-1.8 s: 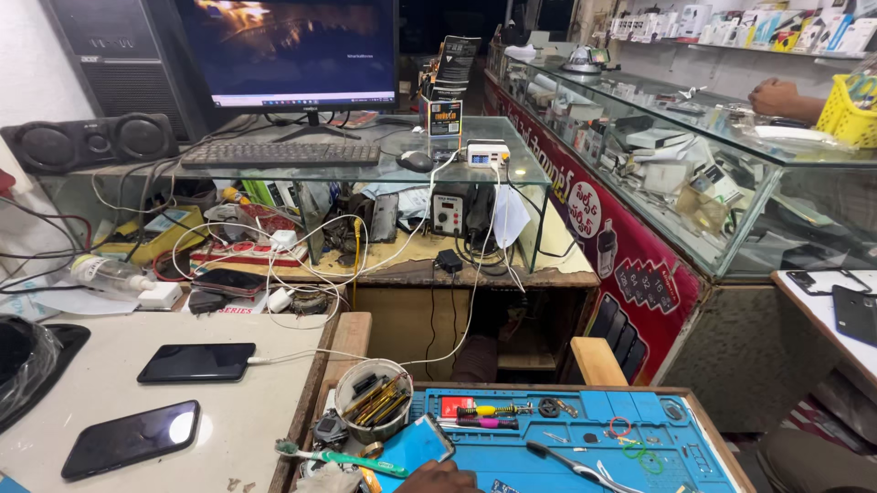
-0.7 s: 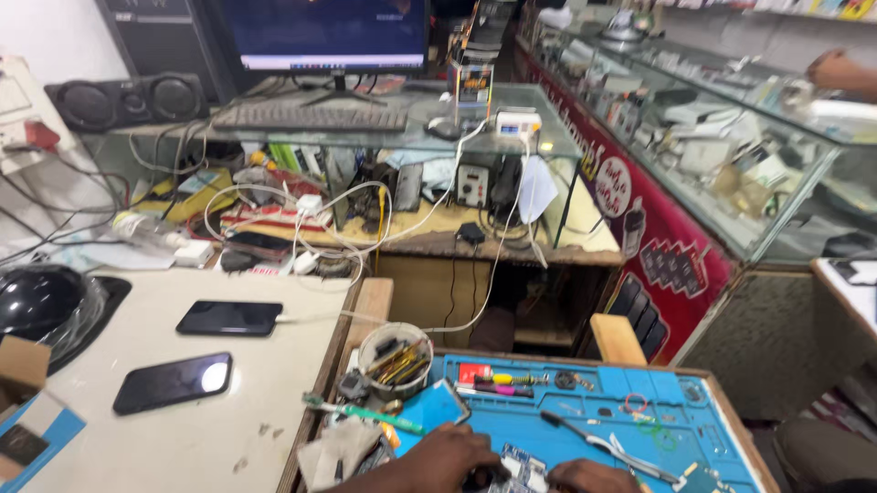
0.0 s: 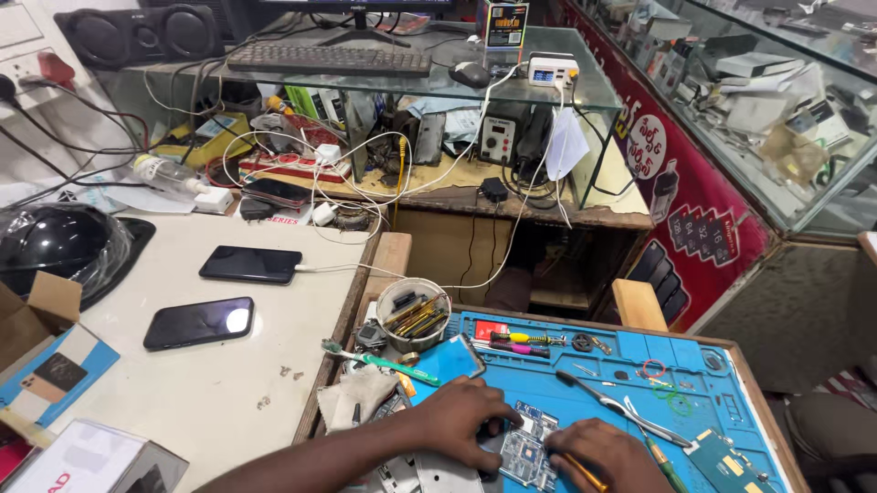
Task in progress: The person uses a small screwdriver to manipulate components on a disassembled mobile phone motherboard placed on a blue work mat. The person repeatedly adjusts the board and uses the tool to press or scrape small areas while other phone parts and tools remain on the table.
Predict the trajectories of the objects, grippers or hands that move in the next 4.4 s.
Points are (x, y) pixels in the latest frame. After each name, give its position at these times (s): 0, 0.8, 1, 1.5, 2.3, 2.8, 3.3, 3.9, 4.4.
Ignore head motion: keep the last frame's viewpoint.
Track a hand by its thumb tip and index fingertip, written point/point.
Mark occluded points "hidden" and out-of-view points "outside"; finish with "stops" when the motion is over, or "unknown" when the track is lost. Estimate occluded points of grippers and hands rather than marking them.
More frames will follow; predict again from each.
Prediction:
small orange-gold screwdriver: (581, 471) (582, 463) (570, 491) (580, 476) (577, 471) (575, 458) (577, 461) (575, 469) (574, 452)
left hand: (489, 465)/(515, 426) (490, 467)/(514, 429) (488, 467)/(512, 428) (489, 467)/(511, 427) (485, 485)/(512, 426) (489, 477)/(513, 423) stops
right hand: (556, 463)/(550, 444) (557, 463)/(552, 441) (549, 484)/(541, 466) (551, 477)/(542, 455) (551, 470)/(538, 447) (552, 463)/(540, 434) (552, 463)/(547, 440) (551, 472)/(545, 455) (552, 460)/(549, 444)

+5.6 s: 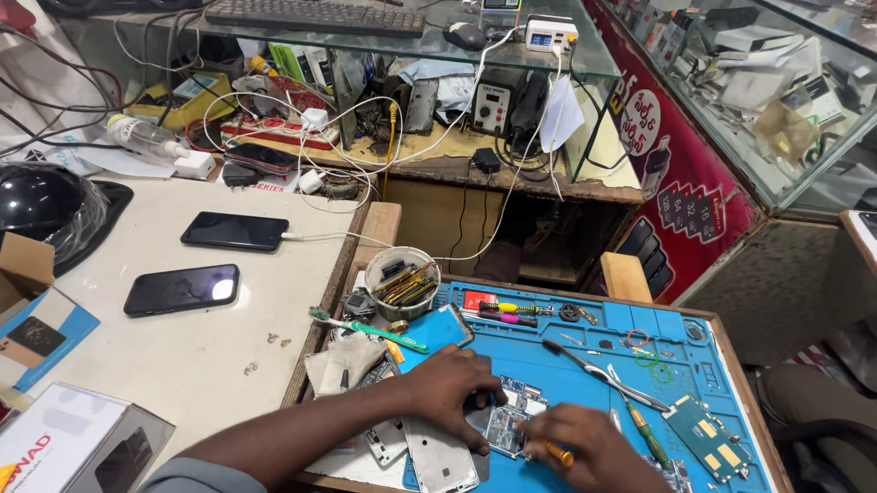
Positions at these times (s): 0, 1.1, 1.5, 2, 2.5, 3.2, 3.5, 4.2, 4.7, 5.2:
small orange-gold screwdriver: (554, 451) (547, 460) (550, 463) (552, 446) (537, 465) (547, 455) (547, 465) (540, 458) (544, 472) (541, 471)
right hand: (533, 449)/(521, 430) (529, 458)/(515, 442) (530, 464)/(518, 448) (548, 450)/(522, 429) (542, 460)/(515, 444) (542, 453)/(520, 436) (540, 466)/(518, 445) (544, 461)/(520, 442) (540, 474)/(519, 456) (541, 472)/(517, 456)

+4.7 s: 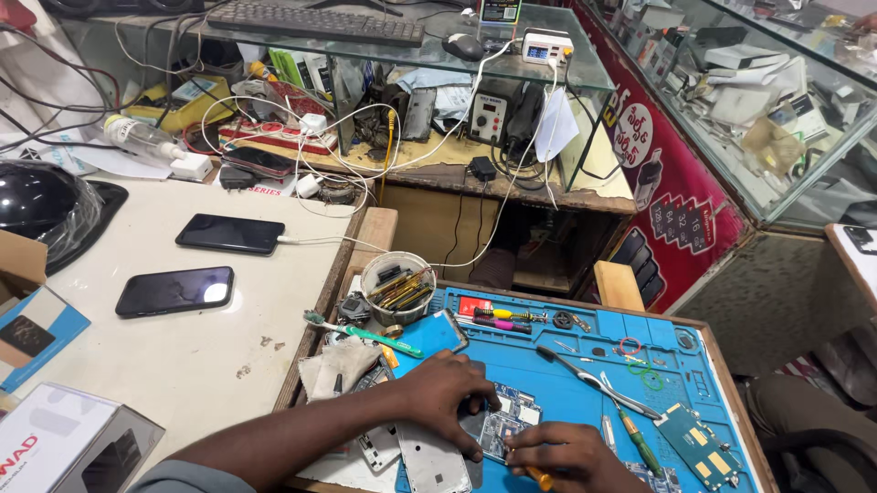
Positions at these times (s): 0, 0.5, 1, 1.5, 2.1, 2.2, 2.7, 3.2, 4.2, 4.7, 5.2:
small orange-gold screwdriver: (537, 475) (534, 474) (534, 471) (540, 465) (545, 456) (547, 456) (554, 448) (556, 450) (555, 453) (565, 434) (568, 439)
left hand: (472, 462)/(491, 408) (473, 462)/(490, 407) (472, 459)/(490, 404) (471, 460)/(490, 404) (472, 462)/(489, 404) (472, 462)/(488, 405) (473, 463)/(490, 406) (472, 461)/(489, 406) (473, 461)/(493, 403) (474, 466)/(504, 396) (482, 458)/(510, 386)
right hand: (534, 477)/(512, 459) (534, 475)/(511, 459) (534, 477)/(505, 460) (531, 478)/(508, 463) (520, 472)/(513, 456) (521, 470)/(515, 455) (525, 462)/(519, 446) (527, 459)/(521, 443) (529, 457)/(523, 442) (543, 434)/(539, 416) (542, 438)/(543, 429)

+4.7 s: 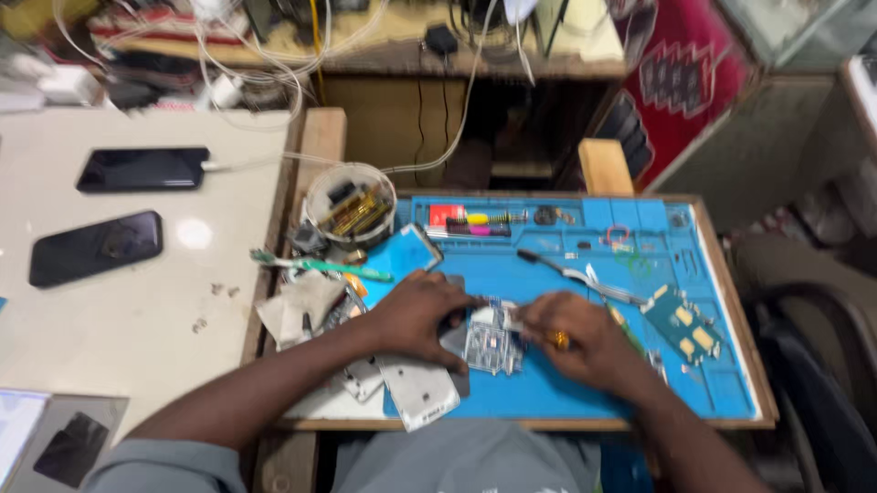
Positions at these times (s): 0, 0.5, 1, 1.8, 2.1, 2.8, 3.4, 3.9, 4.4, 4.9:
blue phone motherboard with silver shields: (493, 338) (496, 324) (495, 318) (493, 318) stops
small orange-gold screwdriver: (550, 336) (552, 342) (543, 350) (534, 355) (536, 356) (535, 352) (524, 343) (521, 339) (508, 329) (514, 327)
right hand: (526, 338)/(522, 321) (526, 343)/(526, 335) (516, 353)/(505, 339) (528, 360)/(500, 349) (524, 358)/(501, 346) (525, 357)/(501, 343) (529, 347)/(497, 335) (515, 346)/(489, 326) (495, 338)/(498, 322) (501, 338)/(505, 321)

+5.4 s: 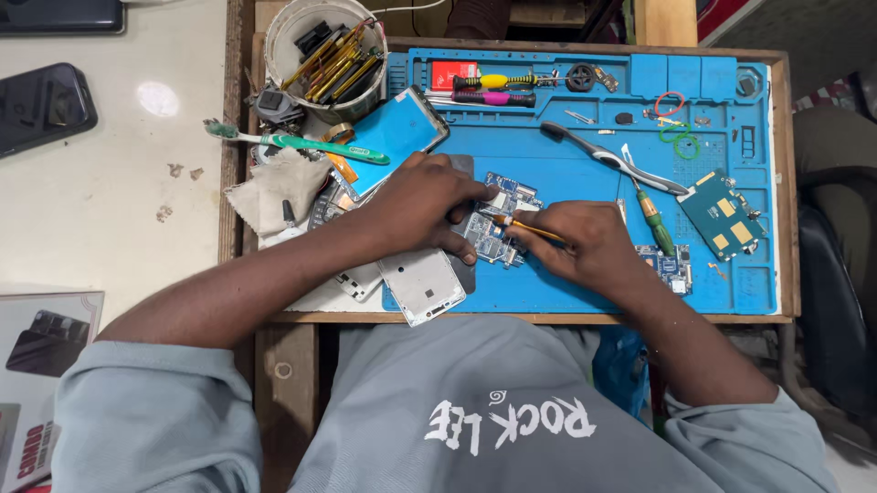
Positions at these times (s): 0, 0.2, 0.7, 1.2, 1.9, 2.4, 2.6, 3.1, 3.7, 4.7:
blue phone motherboard with silver shields: (499, 219) (500, 217) (501, 219) (500, 221) (500, 225) (500, 222) (501, 222) (500, 223) (497, 225) (497, 250)
small orange-gold screwdriver: (530, 229) (533, 225) (534, 226) (538, 214) (544, 214) (534, 211) (535, 215) (529, 214) (530, 221) (551, 230)
left hand: (468, 271)/(493, 195) (468, 269)/(493, 197) (470, 270)/(495, 195) (469, 270)/(494, 199) (468, 271)/(496, 199) (467, 271)/(494, 199) (469, 269)/(496, 198) (471, 270)/(496, 200) (469, 270)/(494, 197) (473, 243)/(471, 228)
right hand: (514, 240)/(517, 221) (515, 236)/(517, 223) (524, 241)/(514, 214) (522, 230)/(520, 214) (519, 222)/(523, 210) (517, 226)/(520, 209) (512, 216)/(518, 209) (512, 227)/(514, 207) (503, 232)/(516, 210) (536, 240)/(527, 222)

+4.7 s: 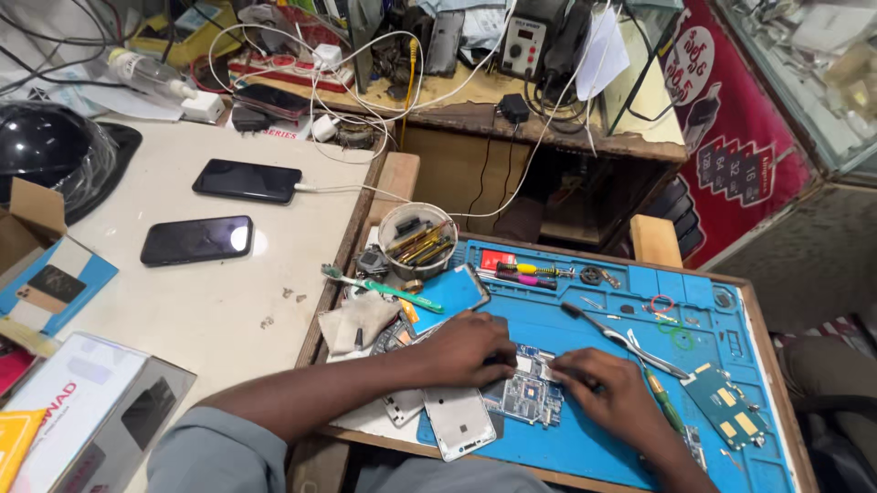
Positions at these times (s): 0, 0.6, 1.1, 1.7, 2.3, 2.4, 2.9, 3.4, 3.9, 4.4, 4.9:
small orange-gold screwdriver: (575, 374) (601, 385) (587, 378) (589, 376) (588, 386) (583, 397) (576, 391) (570, 399) (564, 391) (568, 386) (582, 393)
left hand: (509, 375)/(509, 363) (509, 380)/(517, 369) (502, 429)/(512, 367) (508, 411)/(512, 349) stops
right hand: (563, 381)/(555, 365) (577, 391)/(570, 373) (566, 385)/(559, 372) (567, 383)/(562, 371) (563, 392)/(557, 378) (562, 400)/(551, 382) (560, 404)/(542, 384) (555, 404)/(536, 381) (554, 404)/(539, 384) (558, 392)/(543, 372) (566, 401)/(549, 380)

